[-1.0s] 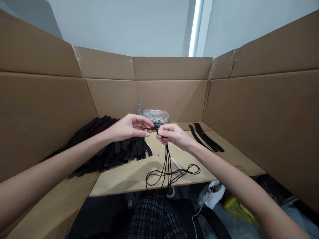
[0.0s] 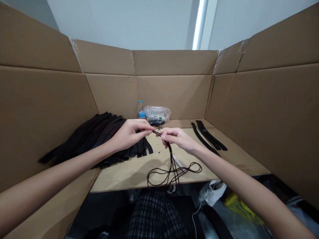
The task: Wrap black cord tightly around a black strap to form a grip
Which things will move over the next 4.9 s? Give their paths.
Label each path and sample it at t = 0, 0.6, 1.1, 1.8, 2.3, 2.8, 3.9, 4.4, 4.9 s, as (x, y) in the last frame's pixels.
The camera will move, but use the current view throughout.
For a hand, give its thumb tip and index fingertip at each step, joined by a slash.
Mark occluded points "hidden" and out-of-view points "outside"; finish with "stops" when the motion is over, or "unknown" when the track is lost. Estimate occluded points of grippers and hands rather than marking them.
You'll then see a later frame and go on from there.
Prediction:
black cord: (172, 166) (168, 168) (169, 171) (164, 105) (140, 87) (121, 85) (131, 146) (129, 147) (132, 149)
left hand: (152, 131)/(156, 132) (160, 139)/(165, 136) (161, 137)/(160, 139) (106, 54)/(99, 50) (56, 22)/(44, 10) unknown
right hand: (160, 137)/(163, 143) (156, 139)/(159, 146) (153, 142)/(158, 141) (178, 118)/(175, 121) (191, 130)/(191, 131) (201, 133)/(199, 133) (121, 71)/(106, 71) (120, 80)/(113, 79) (121, 86)/(116, 85)

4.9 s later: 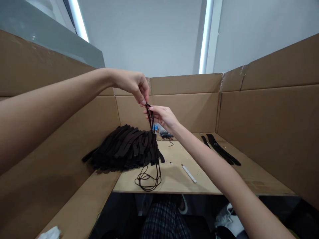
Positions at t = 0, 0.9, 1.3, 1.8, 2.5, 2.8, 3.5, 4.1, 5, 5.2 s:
black cord: (154, 149) (153, 154) (153, 154) (159, 125) (149, 107) (150, 108) (151, 111) (158, 113) (177, 126) (175, 129)
left hand: (147, 105)/(146, 103) (149, 107)/(148, 106) (150, 108)/(150, 107) (141, 92)/(139, 90) (104, 76)/(102, 72) (104, 80)/(101, 73) (109, 84)/(108, 84) (108, 94)/(106, 92) (122, 124)/(121, 119) (122, 126)/(120, 122)
right hand: (149, 108)/(146, 108) (150, 117)/(146, 118) (149, 117)/(146, 121) (159, 127)/(168, 135) (191, 137)/(192, 139) (203, 140)/(205, 141) (204, 141)/(207, 140) (221, 137)/(224, 133) (244, 134)/(244, 129) (241, 139)/(240, 133)

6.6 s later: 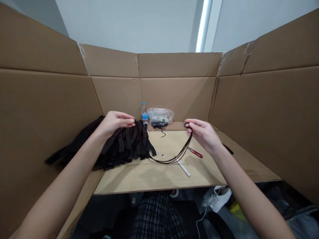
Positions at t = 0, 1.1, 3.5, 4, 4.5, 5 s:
black cord: (165, 162) (168, 164) (175, 82) (153, 89) (156, 116) (154, 127)
left hand: (136, 122)/(133, 119) (162, 139)/(162, 132) (170, 87)/(171, 108) (143, 57)/(144, 75) (154, 71)/(153, 86) (161, 72)/(158, 89)
right hand: (188, 124)/(186, 122) (165, 130)/(166, 130) outside (181, 133)/(182, 133) (159, 163)/(159, 160) (159, 136)/(159, 129)

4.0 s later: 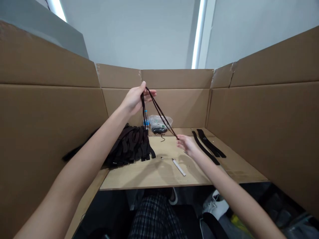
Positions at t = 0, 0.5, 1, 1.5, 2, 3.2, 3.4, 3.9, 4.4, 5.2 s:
black cord: (154, 101) (155, 121) (154, 129) (163, 131) (181, 129) (158, 134) (155, 136) (153, 148) (152, 150) (157, 149)
left hand: (147, 81)/(147, 93) (154, 89)/(153, 100) (159, 90)/(157, 102) (144, 102)/(144, 110) (166, 133)/(164, 141) (160, 139)/(158, 140) (155, 137)/(153, 142) (153, 138)/(156, 143) (157, 140)/(153, 147) (158, 152)/(159, 151)
right hand: (176, 137)/(178, 136) (158, 161)/(158, 159) (158, 137)/(158, 132) (167, 133)/(167, 142) (188, 118)/(187, 124) (159, 124)/(160, 130) (161, 131)/(161, 136) (156, 150)/(153, 152) (153, 155)/(152, 153) (157, 150)/(158, 151)

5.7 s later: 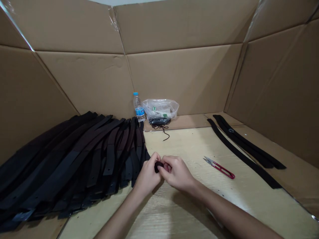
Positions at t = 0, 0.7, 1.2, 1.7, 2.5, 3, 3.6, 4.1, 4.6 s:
black cord: (159, 166) (159, 166) (160, 170) (161, 168) (160, 166) (163, 154) (171, 125) (172, 122) (173, 122)
left hand: (161, 171)/(162, 166) (160, 172)/(163, 174) (161, 175)/(165, 180) (161, 174)/(170, 172) (163, 169)/(168, 166) (161, 164)/(165, 156) (161, 164)/(165, 156) (162, 164)/(166, 159) (164, 163)/(168, 161)
right hand: (161, 168)/(166, 172) (162, 169)/(162, 172) (162, 172)/(164, 176) (163, 172)/(163, 173) (161, 170)/(160, 172) (163, 148)/(166, 147) (169, 115)/(170, 116) (174, 115)/(176, 116) (204, 117)/(202, 120)

